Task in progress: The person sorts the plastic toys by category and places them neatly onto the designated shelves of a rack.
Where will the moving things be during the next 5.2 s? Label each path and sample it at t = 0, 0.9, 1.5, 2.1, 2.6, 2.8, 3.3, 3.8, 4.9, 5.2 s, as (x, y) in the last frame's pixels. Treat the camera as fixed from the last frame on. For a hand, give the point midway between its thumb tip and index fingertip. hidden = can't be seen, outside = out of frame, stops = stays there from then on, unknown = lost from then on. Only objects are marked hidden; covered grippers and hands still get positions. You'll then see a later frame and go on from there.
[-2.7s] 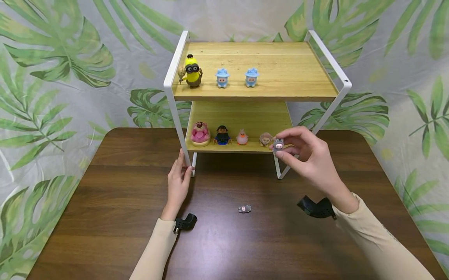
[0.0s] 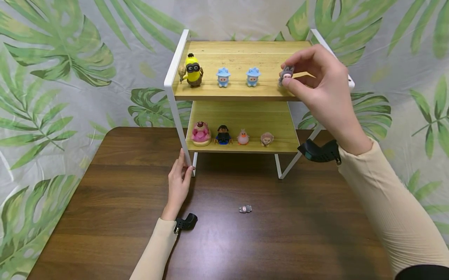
right hand: (287, 74) (283, 75) (293, 73) (310, 90) (299, 121) (290, 134) (276, 155) (265, 170) (250, 201) (247, 204)

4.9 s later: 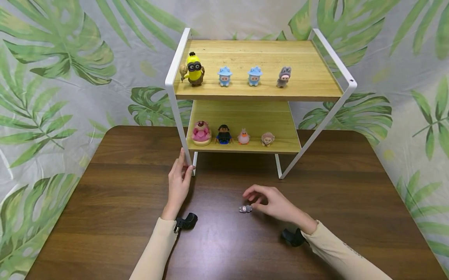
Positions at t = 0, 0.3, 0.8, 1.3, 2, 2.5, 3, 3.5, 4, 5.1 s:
small gray bunny figurine: (245, 209) (245, 209) (244, 209) (244, 210) (246, 202) (250, 192) (256, 182) (267, 170) (277, 158) (298, 121)
right hand: (250, 200) (247, 204) (246, 206) (245, 208) (247, 200) (251, 191) (256, 181) (267, 169) (279, 157) (303, 119)

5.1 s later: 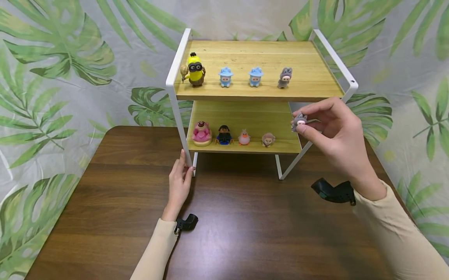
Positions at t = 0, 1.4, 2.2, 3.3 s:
small gray bunny figurine: (299, 122) (312, 79) stops
right hand: (304, 120) (314, 74) (312, 73) (339, 105)

